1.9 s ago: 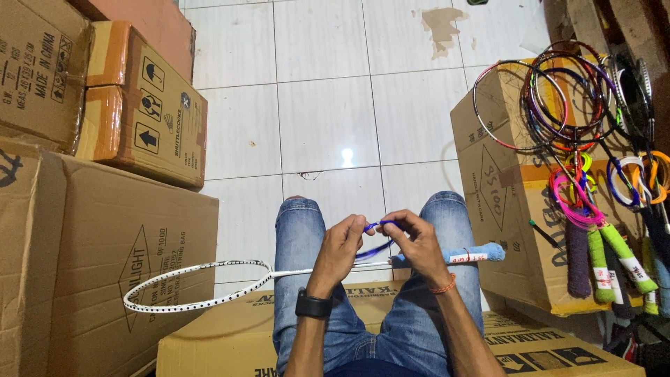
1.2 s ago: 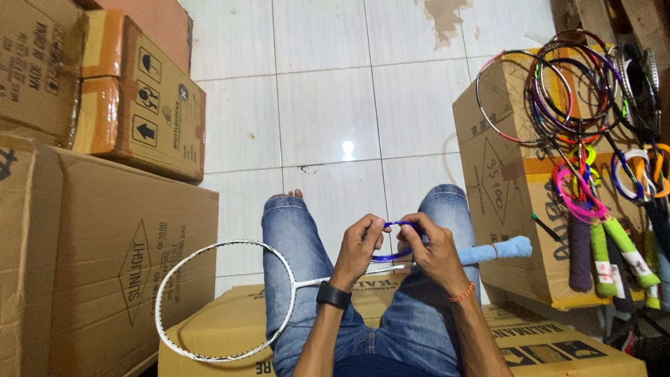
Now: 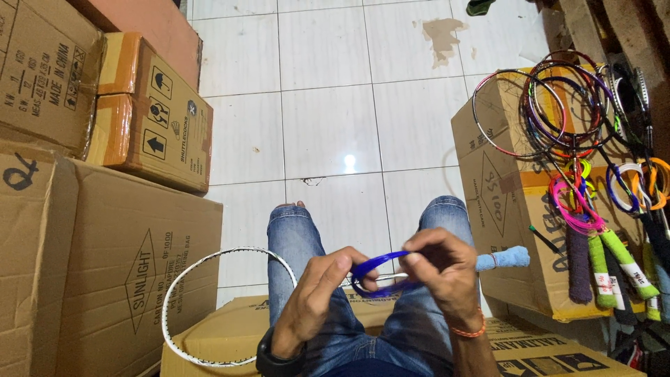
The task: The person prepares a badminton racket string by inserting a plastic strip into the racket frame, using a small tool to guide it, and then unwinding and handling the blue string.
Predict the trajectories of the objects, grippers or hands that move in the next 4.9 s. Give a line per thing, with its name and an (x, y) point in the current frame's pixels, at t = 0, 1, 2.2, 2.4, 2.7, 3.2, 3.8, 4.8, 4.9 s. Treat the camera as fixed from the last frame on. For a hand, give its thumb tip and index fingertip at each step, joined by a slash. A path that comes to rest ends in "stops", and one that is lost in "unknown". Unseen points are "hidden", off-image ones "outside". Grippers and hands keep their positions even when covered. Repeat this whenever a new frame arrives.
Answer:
coil of blue racket string: (383, 273) (394, 264) (386, 278) (399, 260) (390, 255) (393, 236) (386, 245) (389, 257) (382, 247)
left hand: (348, 256)/(379, 276) (369, 270)/(373, 286) (391, 271)/(383, 271) (379, 271)/(324, 181) (342, 293)/(315, 211) (354, 225)/(352, 206) (341, 231)/(337, 208) (376, 249)/(379, 223) (335, 230)/(333, 207)
right hand: (408, 255)/(409, 250) (440, 259)/(444, 255) (400, 268)/(399, 262) (433, 247)/(435, 240) (421, 245)/(422, 240) (441, 230)/(448, 224) (432, 241)/(435, 234) (404, 252)/(400, 247) (432, 242)/(437, 237)

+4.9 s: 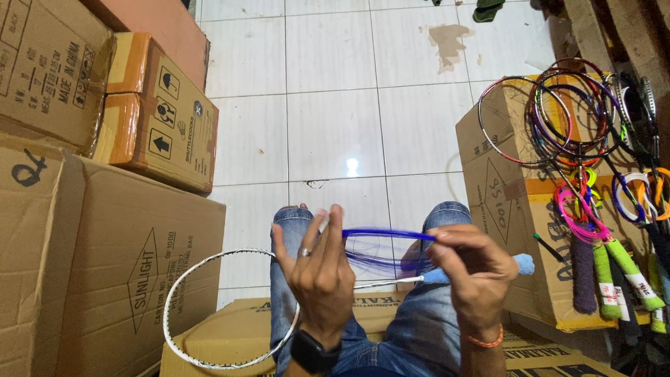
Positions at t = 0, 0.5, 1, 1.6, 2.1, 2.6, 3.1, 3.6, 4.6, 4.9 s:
coil of blue racket string: (385, 249) (390, 256) (399, 256) (376, 265) (387, 251) (377, 272) (390, 263) (402, 253) (385, 262) (383, 255)
left hand: (338, 232)/(336, 209) (350, 238)/(356, 218) (399, 245)/(397, 211) (396, 263)/(391, 257) (374, 241)/(380, 255) (404, 283)/(394, 270) (395, 275)/(391, 264) (378, 260)/(380, 268) (391, 260)/(385, 265) (371, 244)/(371, 255)
right hand: (435, 246)/(441, 240) (428, 249)/(429, 241) (401, 240)/(401, 238) (402, 251)/(398, 247) (414, 247)/(414, 241) (397, 262)/(394, 257) (429, 253)/(429, 244) (452, 246)/(456, 239) (401, 256)/(397, 250) (414, 246)/(412, 241)

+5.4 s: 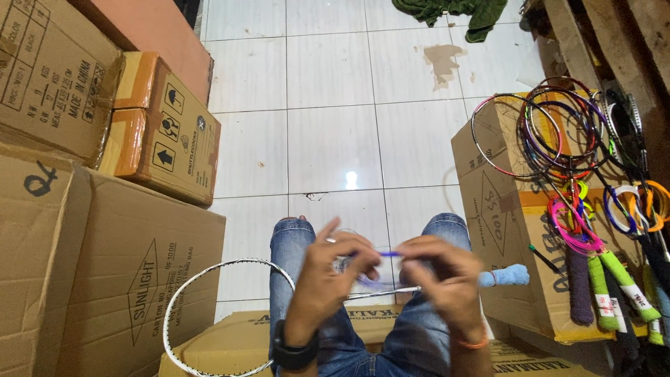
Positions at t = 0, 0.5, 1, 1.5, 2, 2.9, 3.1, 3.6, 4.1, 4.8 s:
coil of blue racket string: (381, 268) (382, 282) (381, 283) (378, 280) (382, 273) (394, 257) (388, 271) (388, 275) (381, 276) (387, 255)
left hand: (381, 256)/(380, 265) (392, 268)/(389, 273) (399, 273)/(395, 274) (396, 281)/(388, 266) (391, 279)/(387, 264) (369, 255)/(365, 265) (391, 263)/(391, 268) (398, 266)/(397, 269) (398, 267)/(397, 268) (353, 252)/(359, 264)
right hand: (405, 263)/(402, 255) (394, 268)/(391, 263) (398, 264)/(395, 258) (397, 264)/(394, 258) (417, 260)/(416, 254) (442, 253)/(437, 248) (405, 266)/(403, 258) (411, 263)/(404, 257) (397, 264)/(396, 260) (431, 250)/(431, 243)

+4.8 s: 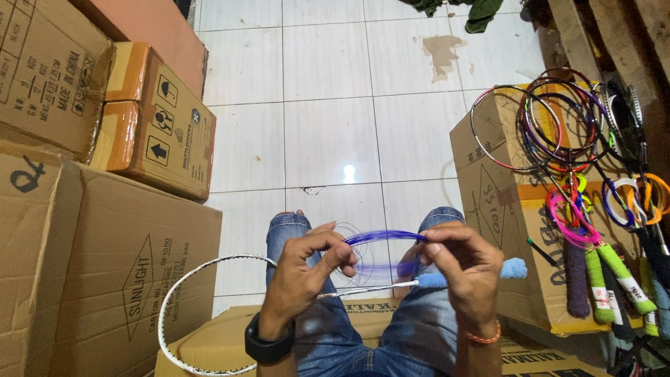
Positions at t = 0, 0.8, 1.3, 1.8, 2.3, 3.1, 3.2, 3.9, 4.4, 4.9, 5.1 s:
coil of blue racket string: (383, 251) (371, 266) (367, 271) (368, 272) (370, 264) (371, 269) (384, 249) (370, 261) (369, 247) (352, 209) (282, 160)
left hand: (349, 249)/(355, 260) (361, 253)/(365, 268) (361, 258)/(366, 275) (363, 257)/(367, 275) (366, 254)/(373, 263) (387, 266)/(384, 272) (365, 243)/(370, 257) (385, 250)/(382, 265) (373, 241)/(371, 261) (301, 179)/(319, 204) (222, 148)/(247, 164)
right hand: (428, 246)/(429, 238) (385, 257)/(379, 252) (383, 262)/(379, 259) (380, 260)/(377, 255) (387, 252)/(385, 246) (391, 259)/(389, 250) (412, 245)/(410, 237) (379, 249)/(381, 244) (387, 234)/(383, 225) (389, 279)/(369, 201) (428, 262)/(411, 256)

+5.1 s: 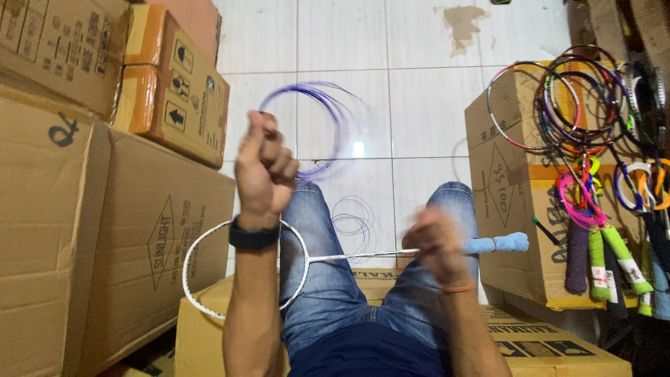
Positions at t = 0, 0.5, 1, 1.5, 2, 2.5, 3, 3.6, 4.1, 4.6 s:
coil of blue racket string: (305, 128) (319, 141) (325, 156) (330, 171) stops
left hand: (250, 114)/(272, 130) (283, 127)/(302, 127) (331, 165)/(338, 171) (310, 168)/(321, 162) (309, 163)/(309, 147) (355, 204)/(356, 195) (406, 216)/(406, 191) (327, 173)/(334, 177) (310, 183)/(308, 169) (336, 200)/(327, 172)
right hand: (434, 232)/(419, 225) (457, 205)/(438, 218) (384, 189)/(378, 199) (461, 198)/(450, 211) (477, 213)/(464, 226) (437, 206)/(426, 216) (408, 212)/(401, 227) (474, 228)/(462, 246) (472, 229)/(460, 246) (435, 218)/(423, 231)

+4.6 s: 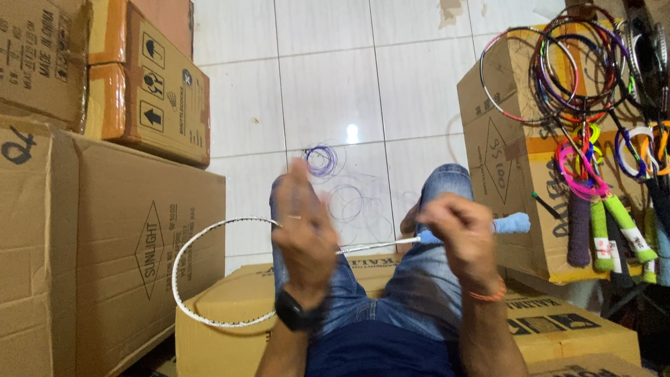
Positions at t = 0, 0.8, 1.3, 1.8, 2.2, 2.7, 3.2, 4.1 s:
left hand: (320, 196)/(306, 167) (309, 183)/(300, 173) (402, 222)/(389, 211) (356, 187)/(358, 189) (359, 190)/(351, 189) (323, 186)/(328, 174) (294, 177)/(288, 155) (398, 224)/(400, 194)
right hand: (429, 209)/(417, 223) (441, 196)/(435, 213) (399, 209)/(396, 223) (438, 205)/(433, 223) (445, 203)/(439, 218) (458, 212)/(449, 227) (472, 202)/(459, 218) (396, 207)/(395, 223)

